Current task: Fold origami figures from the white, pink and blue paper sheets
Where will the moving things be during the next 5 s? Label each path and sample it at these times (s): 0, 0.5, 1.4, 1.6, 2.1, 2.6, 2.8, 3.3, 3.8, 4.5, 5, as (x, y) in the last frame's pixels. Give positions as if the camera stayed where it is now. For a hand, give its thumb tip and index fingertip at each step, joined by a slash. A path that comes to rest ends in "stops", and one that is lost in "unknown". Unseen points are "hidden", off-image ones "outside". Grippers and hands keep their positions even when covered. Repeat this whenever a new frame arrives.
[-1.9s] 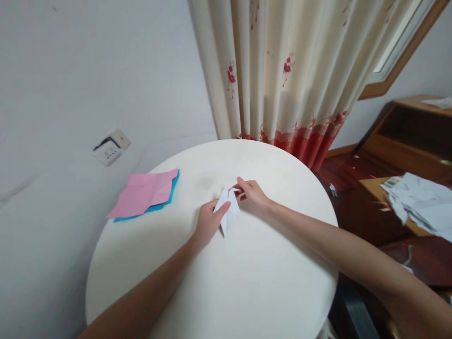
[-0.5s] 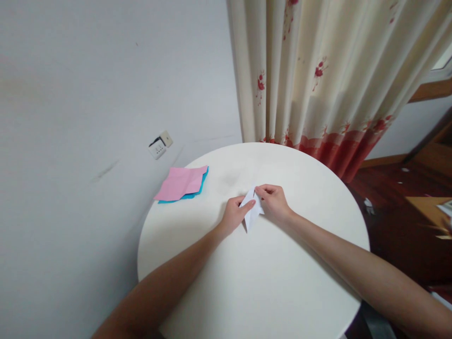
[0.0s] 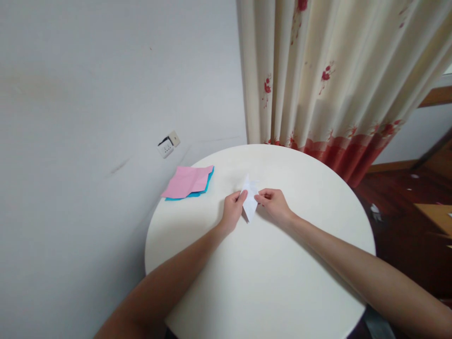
white origami crane: (249, 200) (253, 197) (254, 193) (258, 194) (258, 190) (253, 195) (251, 192) (253, 191) (252, 187) (259, 198) (277, 191)
left hand: (248, 192)/(250, 200) (250, 193)/(253, 198) (254, 197)/(257, 190) (254, 198)/(258, 193) (250, 197)/(250, 193) (253, 199)/(254, 196) (250, 196)/(251, 194) (252, 198)/(251, 194) (252, 197)/(251, 197) (253, 205)/(252, 184) (246, 201)/(249, 191)
right hand: (254, 195)/(256, 198) (257, 193)/(261, 199) (257, 190)/(259, 187) (258, 192)/(258, 187) (262, 189)/(259, 189) (259, 193)/(257, 192) (260, 195)/(257, 182) (261, 193)/(261, 193) (260, 195)/(261, 196) (265, 192)/(265, 193) (280, 184)/(280, 186)

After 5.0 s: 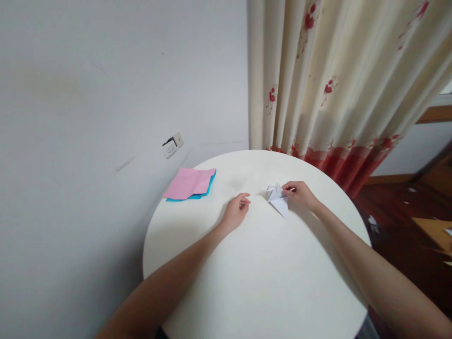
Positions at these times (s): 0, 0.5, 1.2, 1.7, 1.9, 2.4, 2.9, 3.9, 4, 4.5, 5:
white origami crane: (278, 198) (289, 174) (294, 167) (295, 167) (295, 168) (284, 165) (276, 167) (277, 165) (276, 165) stops
left hand: (247, 206)/(251, 196) (248, 202)/(250, 197) (248, 198)/(251, 195) (248, 198)/(251, 195) (249, 199)/(251, 196) (248, 199)/(250, 195) (248, 198)/(251, 195) (269, 169)/(271, 162) (270, 169)/(272, 160) (275, 166)/(272, 162) (274, 168)/(271, 162)
right hand: (282, 191)/(281, 193) (296, 173)/(297, 174) (301, 165)/(300, 164) (308, 167)/(304, 165) (309, 168)/(307, 166) (292, 164)/(287, 164) (279, 162)/(276, 162) (276, 179)/(280, 172) (276, 179)/(280, 172) (274, 180)/(277, 171) (274, 179)/(275, 173)

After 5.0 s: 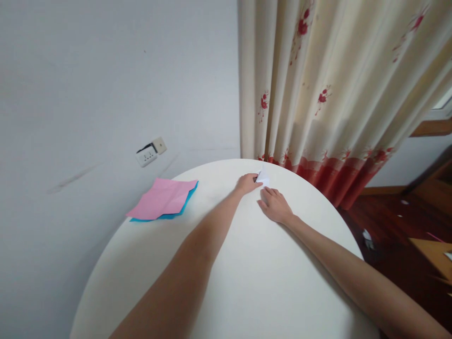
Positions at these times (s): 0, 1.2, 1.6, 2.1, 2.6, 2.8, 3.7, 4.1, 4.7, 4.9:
white origami crane: (263, 177) (264, 180) (263, 186) (265, 190) (263, 192) (266, 192) (263, 189) (265, 189) stops
left hand: (262, 184)/(259, 177) (262, 177)/(260, 181) (260, 185)/(259, 189) (265, 196)/(264, 196) (265, 193)/(262, 198) (263, 190)/(261, 196) (266, 191)/(263, 198) (260, 189)/(261, 192) (261, 191)/(260, 182) (263, 193)/(260, 183)
right hand: (260, 201)/(262, 192) (264, 197)/(264, 191) (265, 194)/(270, 181) (268, 193)/(270, 195) (267, 192)/(268, 199) (269, 190)/(271, 197) (268, 190)/(270, 197) (269, 191)/(272, 197) (275, 186)/(276, 188) (273, 189)/(275, 191)

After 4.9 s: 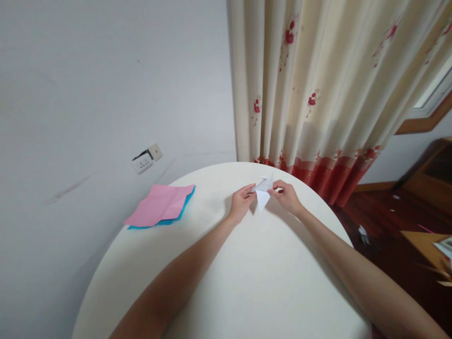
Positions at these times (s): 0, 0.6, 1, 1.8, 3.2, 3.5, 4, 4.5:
white origami crane: (263, 190) (261, 191) (262, 189) (262, 188) (260, 181) stops
left hand: (259, 194)/(256, 185) (256, 194)/(253, 192) (260, 196)/(257, 193) (259, 193)/(256, 189) (240, 195)/(243, 187) (240, 195)/(243, 188) (236, 211)/(239, 206) (225, 231)/(232, 221)
right hand: (269, 190)/(271, 192) (273, 194)/(269, 186) (267, 192)/(268, 193) (267, 193)/(268, 187) (264, 176)/(264, 177) (267, 177)/(265, 176) (273, 187)/(269, 188) (240, 231)/(235, 224)

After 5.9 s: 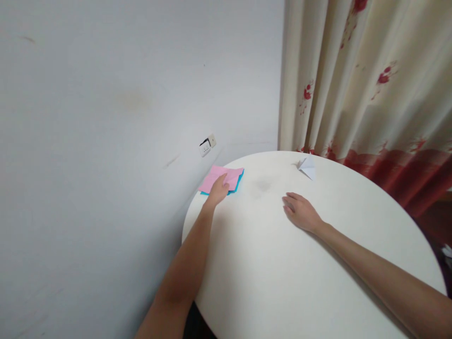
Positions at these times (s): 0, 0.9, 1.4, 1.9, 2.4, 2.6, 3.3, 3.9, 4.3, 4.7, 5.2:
pink paper sheet: (221, 179) (221, 178) (249, 176) (270, 209) (279, 214) (281, 214) (283, 211) (271, 221) (277, 212) stops
left hand: (228, 184)/(229, 174) (223, 186)/(226, 180) (257, 186)/(258, 177) (276, 202)/(278, 196) (275, 209)/(274, 194) (275, 206)/(275, 193) (270, 197)/(273, 192) (261, 194)/(273, 190) (282, 216)/(285, 202) (275, 207)/(277, 196) (272, 206)/(273, 196)
right hand: (286, 206)/(283, 199) (287, 206)/(283, 199) (297, 188)/(292, 187) (300, 193)/(297, 192) (299, 196)/(296, 193) (299, 198)/(297, 193) (310, 179)/(298, 179) (273, 223)/(270, 207) (291, 205)/(290, 192) (279, 211)/(282, 198) (280, 214)/(277, 198)

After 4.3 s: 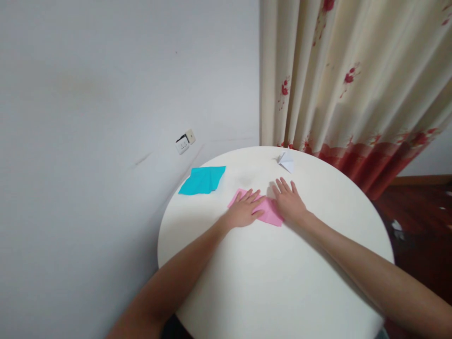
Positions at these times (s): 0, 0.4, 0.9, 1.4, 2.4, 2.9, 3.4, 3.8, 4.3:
left hand: (262, 211)/(265, 197) (255, 203)/(258, 192) (252, 202)/(254, 192) (262, 209)/(262, 195) (260, 208)/(262, 195) (260, 208)/(260, 194) stops
right hand: (271, 200)/(270, 188) (260, 207)/(263, 194) (260, 209)/(257, 194) (263, 206)/(262, 191) stops

